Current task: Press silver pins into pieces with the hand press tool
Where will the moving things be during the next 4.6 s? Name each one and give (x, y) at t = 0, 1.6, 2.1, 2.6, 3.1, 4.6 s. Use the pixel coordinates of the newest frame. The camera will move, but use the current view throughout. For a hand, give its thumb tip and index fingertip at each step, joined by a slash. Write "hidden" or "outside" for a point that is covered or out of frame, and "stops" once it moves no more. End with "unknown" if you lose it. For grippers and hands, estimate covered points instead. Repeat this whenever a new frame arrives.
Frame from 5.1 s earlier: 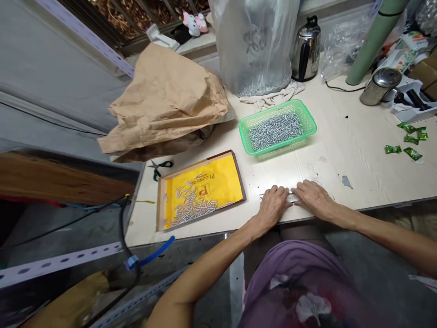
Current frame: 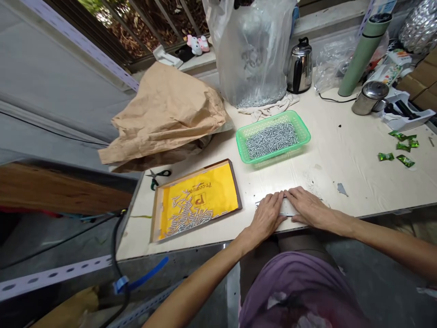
silver hand press pliers: (286, 207) hidden (265, 211) (269, 209) (271, 211) (282, 206)
small silver pin: hidden hidden hidden (229, 195) (262, 221) hidden
left hand: (285, 213)/(286, 193) (310, 238)/(300, 206) (192, 181)/(197, 185) (224, 196)/(226, 197) (262, 221)/(260, 227) (282, 215)/(282, 192)

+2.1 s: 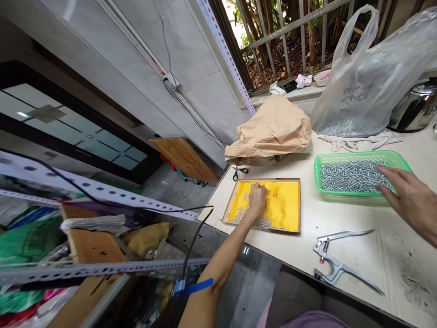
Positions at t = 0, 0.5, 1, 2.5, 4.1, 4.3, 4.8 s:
silver hand press pliers: (339, 259) (339, 257) (338, 258) (352, 260) (338, 239) (341, 240) (340, 236)
small silver pin: hidden (295, 216) (321, 263) hidden hidden hidden hidden
left hand: (265, 187)/(266, 192) (291, 215)/(290, 216) (322, 263)/(316, 268) (348, 270)/(356, 243) unknown
right hand: (376, 185)/(371, 167) (372, 281)/(356, 268) (380, 290)/(355, 271) (364, 277)/(358, 246) (313, 255)/(313, 262) (314, 252)/(313, 258) (314, 253)/(313, 257)

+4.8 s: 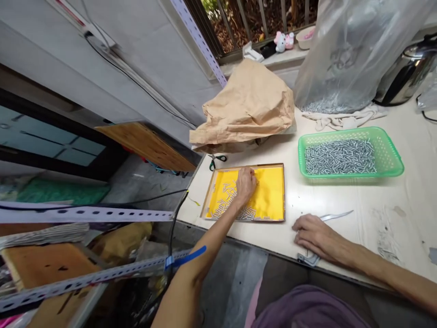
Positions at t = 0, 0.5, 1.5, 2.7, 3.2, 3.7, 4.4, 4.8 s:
silver hand press pliers: (324, 221) (320, 243) (329, 240) (323, 237) (325, 240) (322, 238) (321, 238) (321, 241)
small silver pin: hidden hidden hidden hidden hidden (306, 242) (310, 251) (309, 254)
left hand: (250, 176)/(255, 173) (250, 177)/(256, 171) (298, 254)/(306, 253) (236, 185)/(237, 188) (235, 184)/(239, 186) (312, 246)/(304, 246) (314, 250)/(308, 253) (311, 254)/(309, 259)
right hand: (299, 241)/(298, 245) (329, 231)/(319, 229) (353, 251)/(346, 250) (341, 250)/(336, 247) (339, 251)/(334, 245) (346, 223)/(334, 211) (334, 253)/(327, 211) (332, 251)/(327, 212)

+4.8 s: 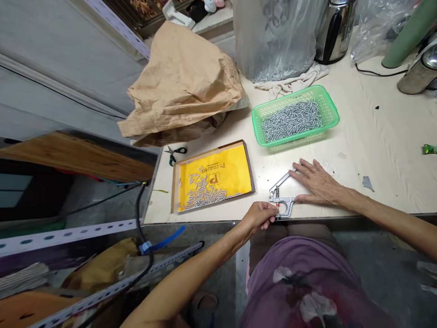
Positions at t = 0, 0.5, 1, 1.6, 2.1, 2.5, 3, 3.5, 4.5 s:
silver hand press pliers: (285, 197) (286, 197) (289, 196) (296, 193) (285, 194) stops
left hand: (279, 210)/(277, 213) (281, 210)/(277, 214) (286, 202)/(284, 193) (299, 196)/(296, 191) (274, 202)/(270, 204) (269, 203)/(267, 209) (218, 171)/(220, 176) (224, 187)/(223, 192) (281, 204)/(275, 210)
right hand: (294, 201)/(287, 172) (297, 202)/(289, 170) (298, 199)/(295, 183) (301, 192)/(302, 197) (303, 198)/(295, 182) (301, 197)/(298, 200) (304, 195)/(300, 199) (307, 192)/(300, 198) (306, 196)/(303, 200)

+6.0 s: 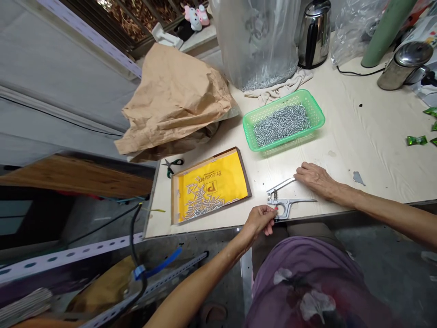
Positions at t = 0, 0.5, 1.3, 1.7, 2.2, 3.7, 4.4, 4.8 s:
silver hand press pliers: (285, 198) (286, 198) (286, 189) (278, 196) (273, 192) (280, 201) stops
left hand: (282, 208)/(275, 215) (284, 208)/(281, 199) (293, 202)/(292, 188) (315, 222)/(309, 199) (224, 200)/(226, 194) (261, 210)/(264, 210) (273, 209)/(268, 214) (275, 211)/(270, 214)
right hand: (298, 178)/(299, 183) (299, 204)/(296, 185) (296, 197)/(294, 184) (285, 176)/(285, 179) (254, 203)/(257, 207) (299, 206)/(295, 205) (300, 205)/(296, 206) (295, 205)/(292, 191)

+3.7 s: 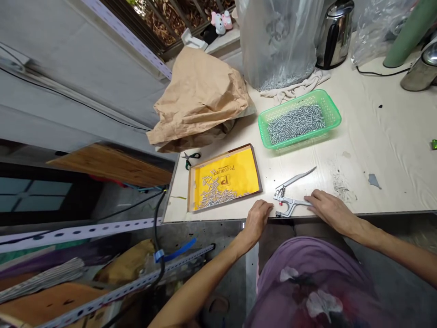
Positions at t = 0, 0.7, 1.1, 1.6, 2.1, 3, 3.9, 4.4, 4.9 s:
silver hand press pliers: (290, 198) (291, 197) (291, 197) (291, 198) (301, 195) (294, 183) (282, 182) (275, 192) (283, 191)
left hand: (271, 206)/(274, 206) (283, 206)/(278, 210) (285, 208)/(279, 210) (283, 207)/(279, 212) (300, 204)/(304, 184) (300, 194)/(298, 180) unknown
right hand: (310, 204)/(306, 204) (310, 203)/(306, 204) (305, 203)/(303, 189) (306, 204)/(300, 180) (308, 203)/(301, 180) (303, 189)/(301, 176) (264, 196)/(267, 201) (285, 139)/(283, 136) (300, 197)/(301, 201)

